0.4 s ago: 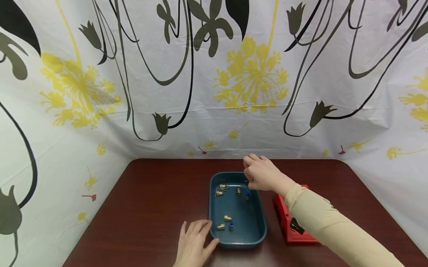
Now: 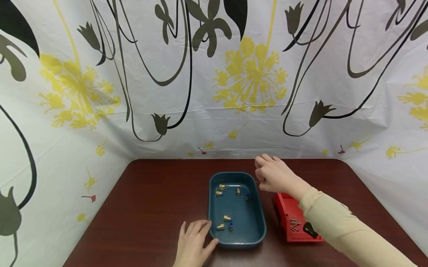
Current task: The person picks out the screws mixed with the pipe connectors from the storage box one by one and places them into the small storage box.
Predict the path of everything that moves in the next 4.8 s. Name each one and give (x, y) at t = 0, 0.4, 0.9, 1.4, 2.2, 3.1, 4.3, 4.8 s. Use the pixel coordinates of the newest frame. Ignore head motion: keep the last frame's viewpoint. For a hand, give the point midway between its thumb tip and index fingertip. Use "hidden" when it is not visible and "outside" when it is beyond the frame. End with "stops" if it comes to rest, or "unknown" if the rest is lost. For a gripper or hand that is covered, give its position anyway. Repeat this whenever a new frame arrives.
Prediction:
small metal screw: (258, 182) (271, 185) (284, 191) (290, 197) hidden hidden hidden hidden
right hand: (268, 182) (281, 186) (293, 193) (300, 200) (300, 212) (298, 215) (279, 180) (256, 179)

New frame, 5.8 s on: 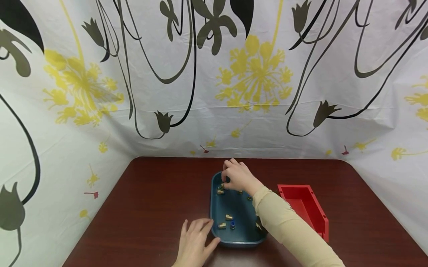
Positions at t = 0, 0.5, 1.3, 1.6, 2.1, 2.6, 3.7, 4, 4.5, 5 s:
right hand: (228, 186) (224, 191) (227, 192) (227, 192) (229, 190) (229, 189) (230, 194) (230, 192) (233, 186) (243, 178)

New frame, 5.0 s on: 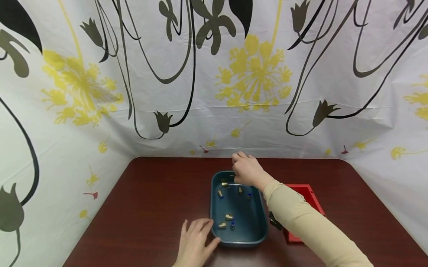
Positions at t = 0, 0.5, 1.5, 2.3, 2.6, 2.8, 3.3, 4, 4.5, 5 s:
small metal screw: (233, 176) (242, 173) (277, 173) (288, 184) (292, 190) (294, 196) (293, 204) hidden hidden hidden
right hand: (242, 178) (254, 175) (291, 177) (301, 190) (303, 195) (305, 200) (304, 209) (300, 213) (301, 211) (299, 193)

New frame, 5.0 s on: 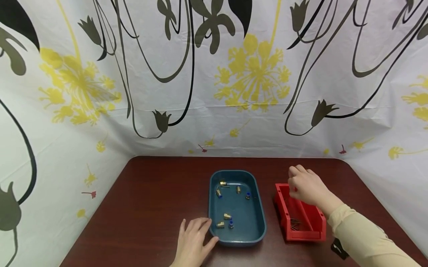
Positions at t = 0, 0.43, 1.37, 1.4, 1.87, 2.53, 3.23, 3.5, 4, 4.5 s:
right hand: (297, 193) (287, 176) (242, 178) (240, 178) (227, 183) (221, 189) (227, 191) (228, 191) stops

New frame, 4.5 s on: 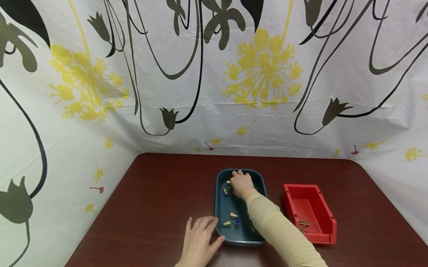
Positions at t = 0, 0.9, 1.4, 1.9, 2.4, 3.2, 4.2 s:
small metal screw: hidden hidden hidden hidden (236, 182) (257, 177) (284, 184)
right hand: (238, 191) (236, 196) (236, 197) (235, 192) (244, 184) (267, 179) (294, 185)

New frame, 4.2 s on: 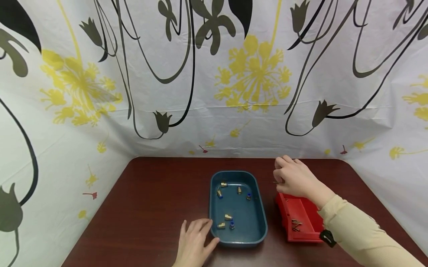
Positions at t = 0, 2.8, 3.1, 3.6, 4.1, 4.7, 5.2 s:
right hand: (285, 184) (299, 213) (299, 209) (288, 189) (260, 179) (234, 180) (222, 187)

